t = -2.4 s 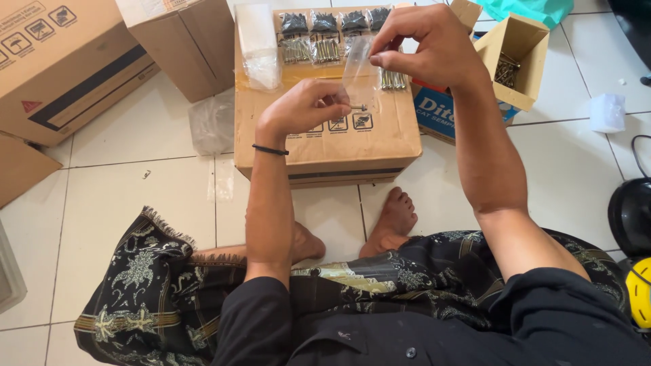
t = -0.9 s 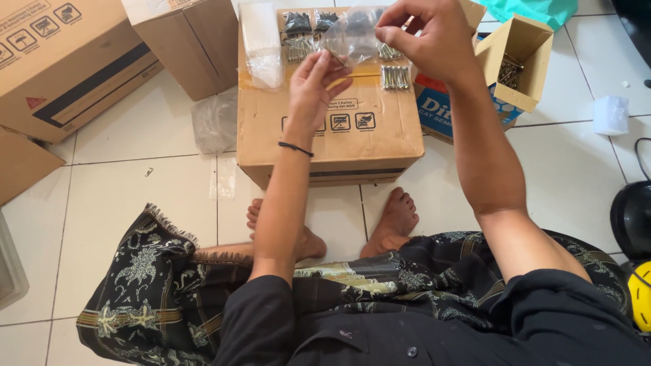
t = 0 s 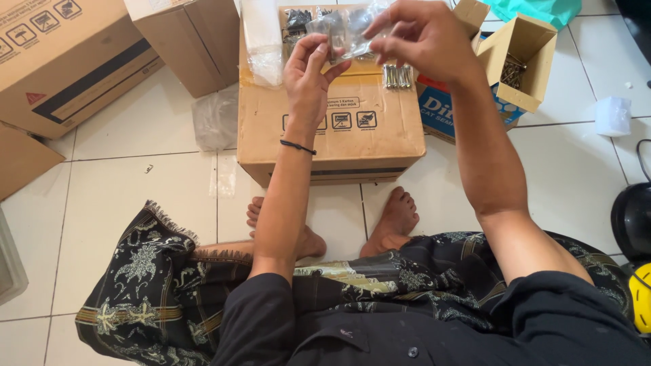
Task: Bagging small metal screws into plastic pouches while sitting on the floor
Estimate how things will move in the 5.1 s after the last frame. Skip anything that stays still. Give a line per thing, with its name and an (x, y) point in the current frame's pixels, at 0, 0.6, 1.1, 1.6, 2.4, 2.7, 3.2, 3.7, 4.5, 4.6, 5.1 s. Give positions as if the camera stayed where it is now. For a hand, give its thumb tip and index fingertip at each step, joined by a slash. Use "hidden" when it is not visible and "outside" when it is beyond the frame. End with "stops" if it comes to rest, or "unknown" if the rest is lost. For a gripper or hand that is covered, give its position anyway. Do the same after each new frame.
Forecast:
clear plastic pouch: (346, 36) (354, 36) (351, 27) (341, 39) (342, 68) (341, 67) (342, 70) (341, 70) (337, 62) stops
small metal screw: hidden hidden hidden hidden hidden hidden hidden hidden (381, 49) (378, 52) (361, 61)
left hand: (324, 47)/(325, 40) (337, 49)/(331, 45) (345, 57)/(337, 45) (328, 61)/(324, 53) (331, 84)/(324, 73) (331, 84)/(324, 74) (330, 86)/(324, 75) (330, 86)/(325, 75) (326, 81)/(320, 71) stops
right hand: (368, 45)/(369, 38) (354, 60)/(344, 42) (353, 47)/(349, 45) (381, 30)/(379, 25) (505, 72)/(510, 75) (509, 79)/(510, 81) (517, 50)/(519, 59) unknown

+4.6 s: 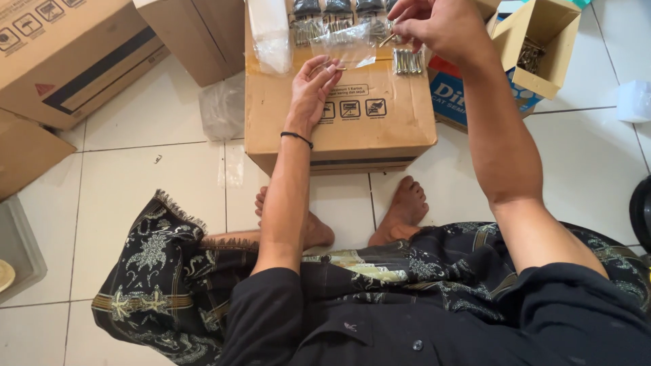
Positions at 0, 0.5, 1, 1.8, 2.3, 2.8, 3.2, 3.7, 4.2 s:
clear plastic pouch: (344, 50) (345, 52) (338, 58) (335, 62) (334, 63) (341, 56) (350, 56) (357, 56) (351, 49)
small metal screw: (387, 40) (368, 50) (345, 67) hidden hidden hidden hidden hidden hidden
left hand: (332, 71)/(326, 60) (333, 71)/(328, 61) (337, 76)/(332, 61) (339, 75)/(331, 61) (339, 75)/(334, 62) (339, 73)/(336, 68) (345, 79)/(345, 72) (335, 70)/(341, 69) (323, 61)/(339, 66)
right hand: (396, 29)/(392, 23) (380, 45)/(372, 44) (355, 62)/(354, 53) (342, 62)/(352, 54) (342, 65)/(344, 59) (358, 51)/(349, 35) (364, 52)/(360, 34) (514, 4)/(507, 6) (516, 56)/(520, 60)

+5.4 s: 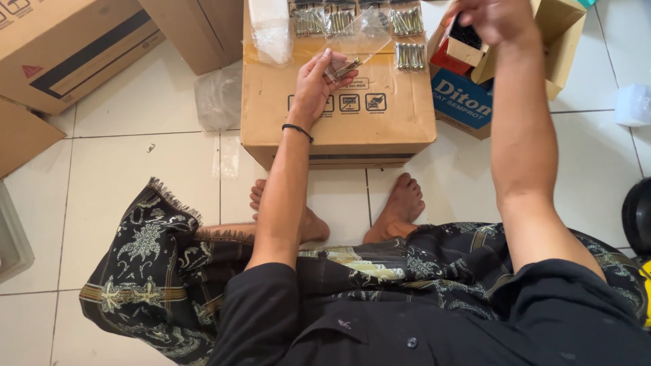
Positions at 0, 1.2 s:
clear plastic pouch: (356, 44) (357, 61)
right hand: outside (382, 57)/(381, 55)

